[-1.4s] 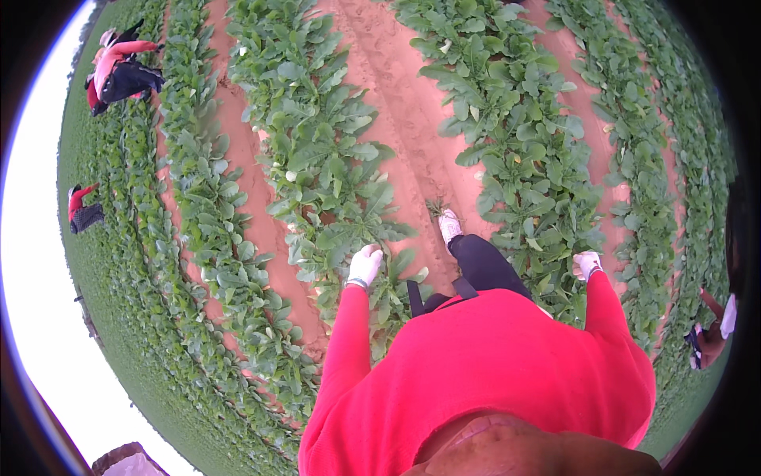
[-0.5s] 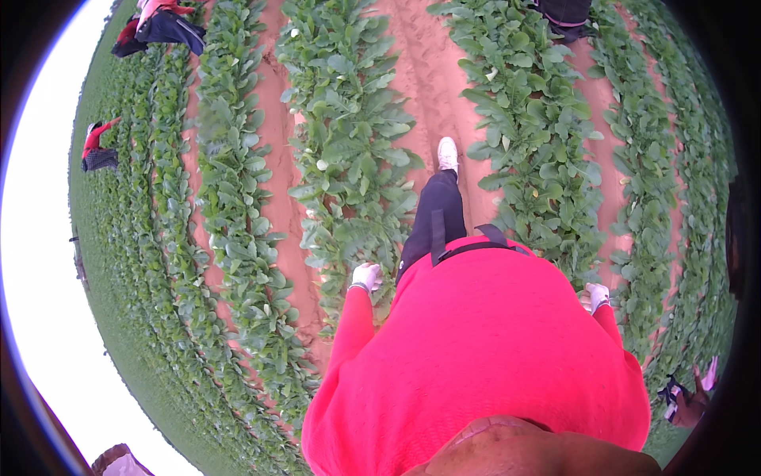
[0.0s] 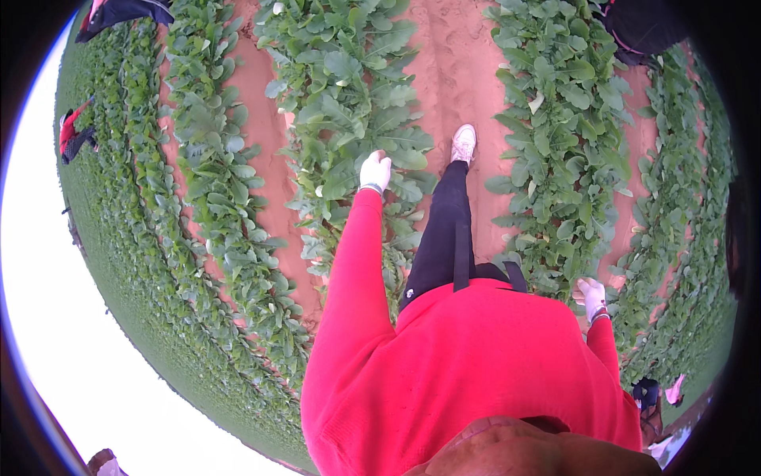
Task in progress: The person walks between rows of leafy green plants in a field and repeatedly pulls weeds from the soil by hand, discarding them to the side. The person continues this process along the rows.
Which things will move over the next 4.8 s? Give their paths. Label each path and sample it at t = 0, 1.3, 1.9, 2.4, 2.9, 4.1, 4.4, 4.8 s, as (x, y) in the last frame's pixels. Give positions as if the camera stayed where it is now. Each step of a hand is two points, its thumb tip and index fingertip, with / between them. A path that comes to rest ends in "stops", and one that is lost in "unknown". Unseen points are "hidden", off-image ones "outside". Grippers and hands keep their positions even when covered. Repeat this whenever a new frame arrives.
thin grass weed: hidden hidden (366, 120) (435, 87) stops
left hand: (385, 159)/(381, 152) (380, 132)/(374, 133) (387, 125)/(383, 128) (348, 124)/(344, 125) (348, 132)/(343, 136) (450, 197)/(446, 184) stops
right hand: (580, 281)/(578, 283) (527, 208)/(521, 211) (526, 202)/(521, 206) (527, 198)/(522, 202) (523, 197)/(517, 200) (526, 143)/(526, 137) (525, 139)/(523, 140) (510, 164)/(509, 160)

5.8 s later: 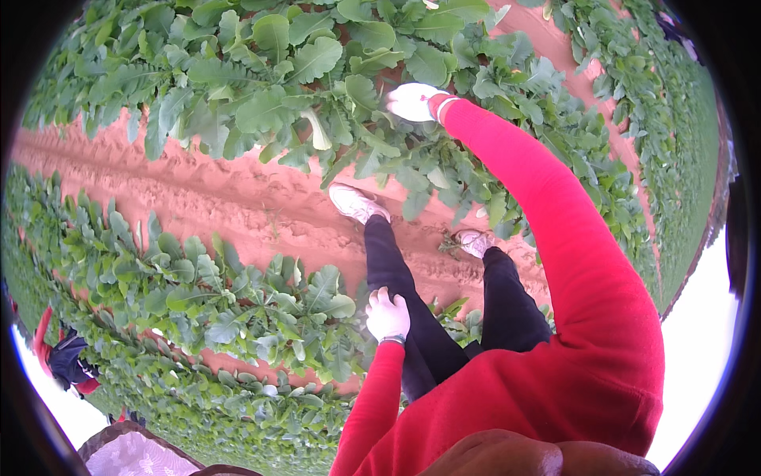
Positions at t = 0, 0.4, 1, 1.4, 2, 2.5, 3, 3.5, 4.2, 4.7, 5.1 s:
right hand: (393, 107)/(391, 100) (395, 90)/(397, 88) (377, 88)/(388, 97) (371, 106)/(385, 109) (390, 103)/(402, 109) (377, 112)/(371, 104) (373, 85)/(378, 87) (396, 86)/(398, 80) (390, 91)/(391, 86) (368, 70)/(382, 70) (355, 160)/(345, 142)

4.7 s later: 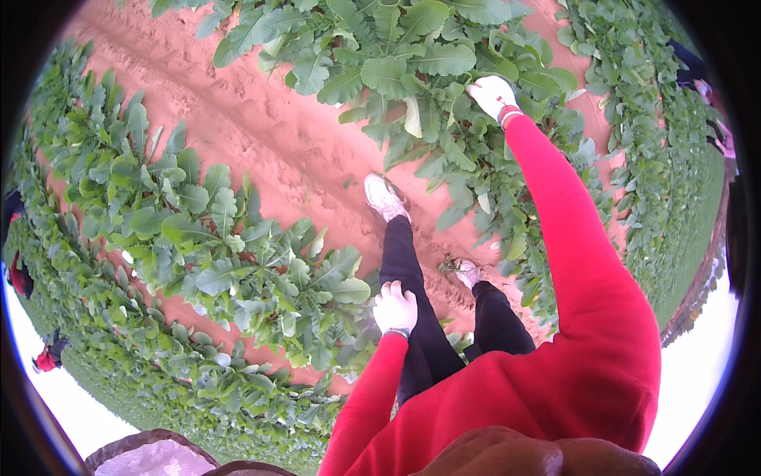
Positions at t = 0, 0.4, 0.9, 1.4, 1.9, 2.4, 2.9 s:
left hand: (407, 292)/(396, 282) (402, 288)/(391, 281) (385, 336)/(383, 331) (345, 329)/(349, 323) (369, 341)/(373, 335) (414, 352)/(421, 349) (386, 332)/(397, 331)
right hand: (469, 89)/(477, 94) (466, 157)/(457, 139) (534, 251)/(526, 244) (531, 177)/(523, 173) (312, 97)/(318, 94) (326, 75)/(319, 59) (332, 58)/(333, 56)

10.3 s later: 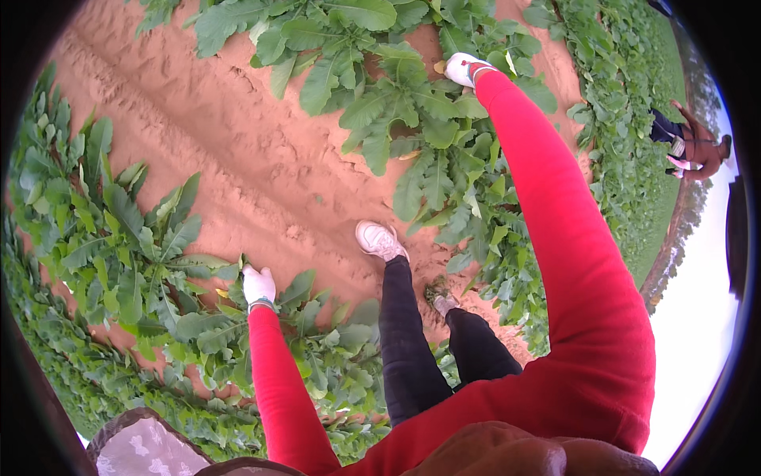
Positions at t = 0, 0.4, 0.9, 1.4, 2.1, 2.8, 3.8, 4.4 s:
long-bladed grass tuft: hidden hidden hidden (406, 73) (248, 98) (213, 115) stops
left hand: (264, 268)/(250, 265) (270, 268)/(251, 262) (270, 265)/(259, 266) (277, 270)/(270, 276) (291, 271)/(291, 275) (215, 287)/(216, 288) (224, 301)/(231, 305) (117, 141)/(116, 144)
right hand: (437, 68)/(452, 73) (450, 84)/(455, 84) (418, 48)/(423, 47) (395, 80)/(402, 75) (244, 63)/(242, 47) (271, 22)/(274, 20) (274, 23)/(277, 21) (272, 33)/(277, 30)

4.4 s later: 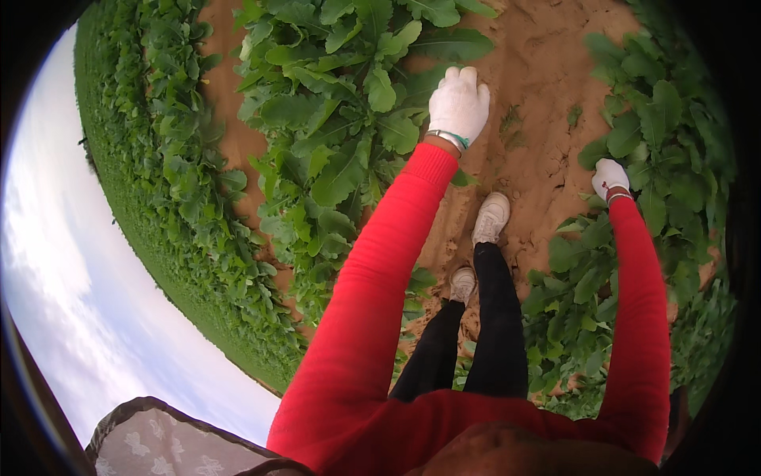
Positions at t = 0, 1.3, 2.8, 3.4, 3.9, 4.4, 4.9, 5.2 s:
leafy weed with long root: (598, 155) (591, 116) outside stops
left hand: (482, 87)/(472, 76) (420, 59)/(410, 48) (437, 76)/(409, 64) (488, 32)/(466, 36) outside outside unknown
right hand: (599, 174)/(601, 173) (603, 126)/(594, 127) unknown

